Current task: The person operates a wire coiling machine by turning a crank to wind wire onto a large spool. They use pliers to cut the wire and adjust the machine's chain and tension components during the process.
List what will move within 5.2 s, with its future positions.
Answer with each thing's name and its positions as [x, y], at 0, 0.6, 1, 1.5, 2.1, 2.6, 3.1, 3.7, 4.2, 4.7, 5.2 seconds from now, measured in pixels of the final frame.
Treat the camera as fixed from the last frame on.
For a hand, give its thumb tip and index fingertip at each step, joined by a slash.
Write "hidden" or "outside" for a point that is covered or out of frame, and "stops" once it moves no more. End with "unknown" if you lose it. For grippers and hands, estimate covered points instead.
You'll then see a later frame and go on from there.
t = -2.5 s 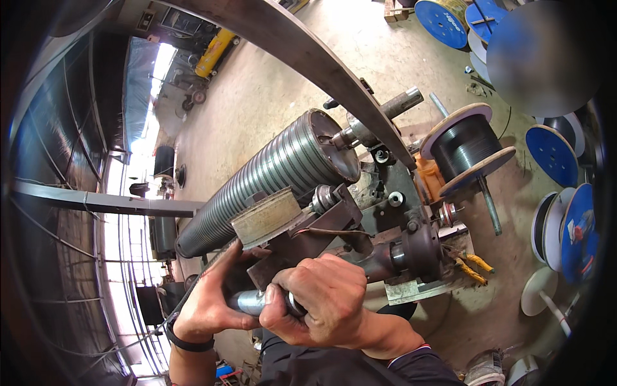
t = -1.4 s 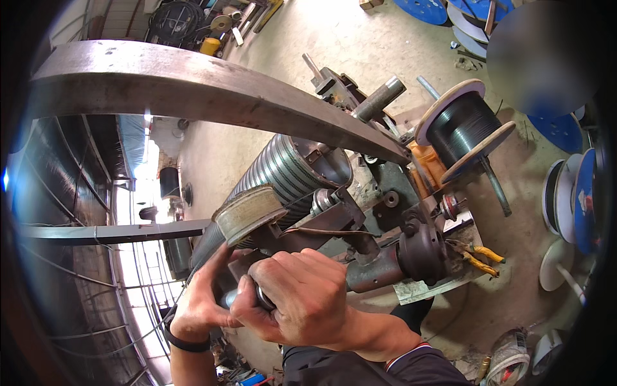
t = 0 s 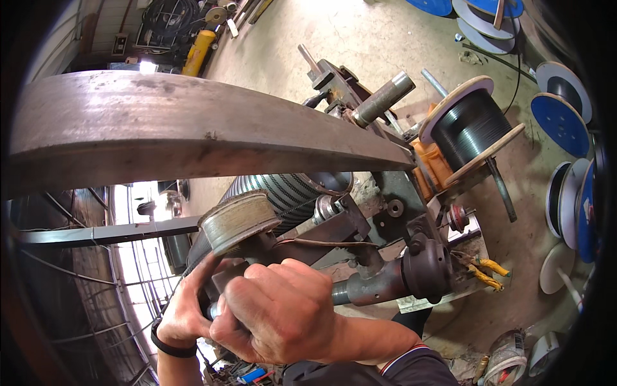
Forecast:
left hand: [242, 331]/[224, 256] [237, 328]/[221, 251] [234, 327]/[224, 254] [233, 320]/[223, 251] [224, 333]/[216, 245] [216, 336]/[212, 250] [226, 345]/[210, 248] [215, 340]/[207, 249] [221, 338]/[216, 252] [220, 335]/[214, 247] [223, 343]/[216, 251]

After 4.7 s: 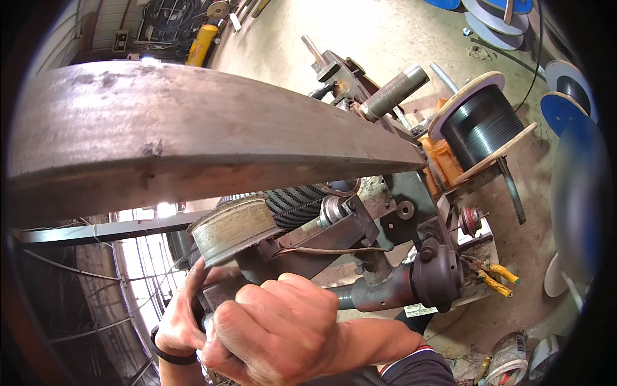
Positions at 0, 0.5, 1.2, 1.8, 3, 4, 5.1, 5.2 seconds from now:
metal wire guide arm with handle and pulley: [258, 264] [258, 265] [258, 270] [258, 266] [260, 262] [251, 282] [287, 265] [291, 261]
left hand: [219, 352]/[214, 252] [223, 355]/[215, 257] [232, 355]/[225, 267] [241, 348]/[224, 267] [223, 356]/[218, 279] [267, 315]/[231, 285] [313, 258]/[330, 262] [314, 252]/[329, 262]
right hand: [216, 320]/[247, 333] [213, 327]/[246, 335] [211, 316]/[254, 331] [211, 327]/[246, 337] [203, 339]/[238, 330] [246, 295]/[262, 305] [262, 279]/[240, 271] [259, 278]/[235, 268]

